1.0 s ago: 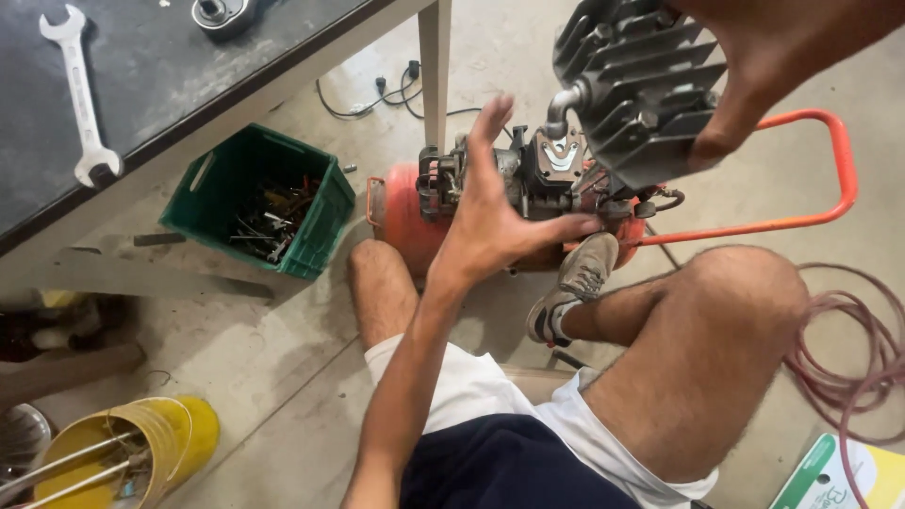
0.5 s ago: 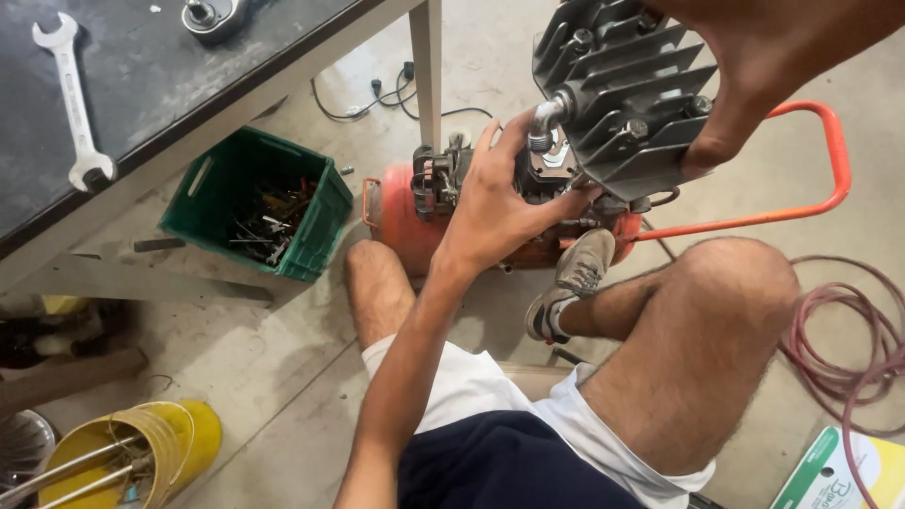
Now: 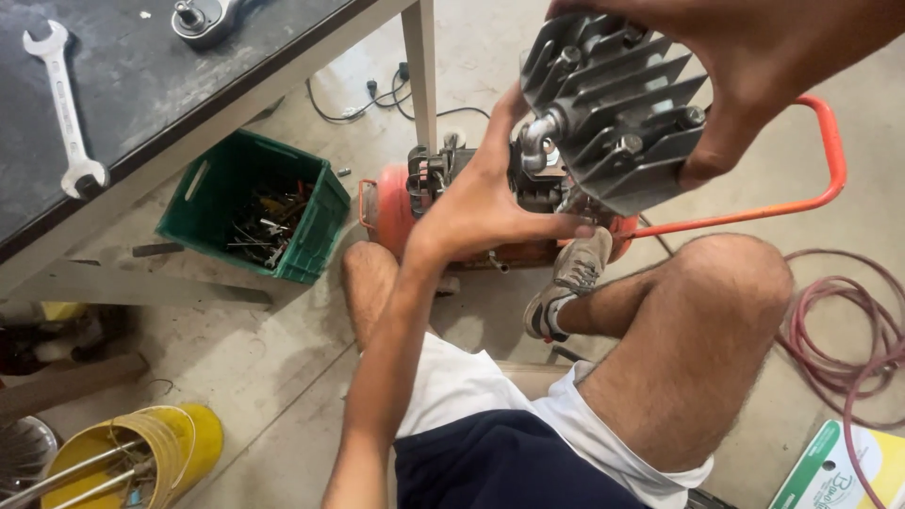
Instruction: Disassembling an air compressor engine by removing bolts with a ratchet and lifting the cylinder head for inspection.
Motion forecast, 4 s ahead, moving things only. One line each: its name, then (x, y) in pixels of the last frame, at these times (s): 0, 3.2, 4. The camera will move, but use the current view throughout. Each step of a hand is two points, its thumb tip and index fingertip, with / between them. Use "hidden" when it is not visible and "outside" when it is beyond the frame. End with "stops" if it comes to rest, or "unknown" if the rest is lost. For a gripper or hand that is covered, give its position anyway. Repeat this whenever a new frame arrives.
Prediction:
finned metal cylinder head with bolts: (617, 107) (294, 151) (351, 223)
left hand: (583, 234)/(542, 82) (267, 325)/(300, 302) (345, 245)/(382, 264)
right hand: (863, 195)/(735, 43) (297, 88)/(309, 118) (350, 158)/(336, 182)

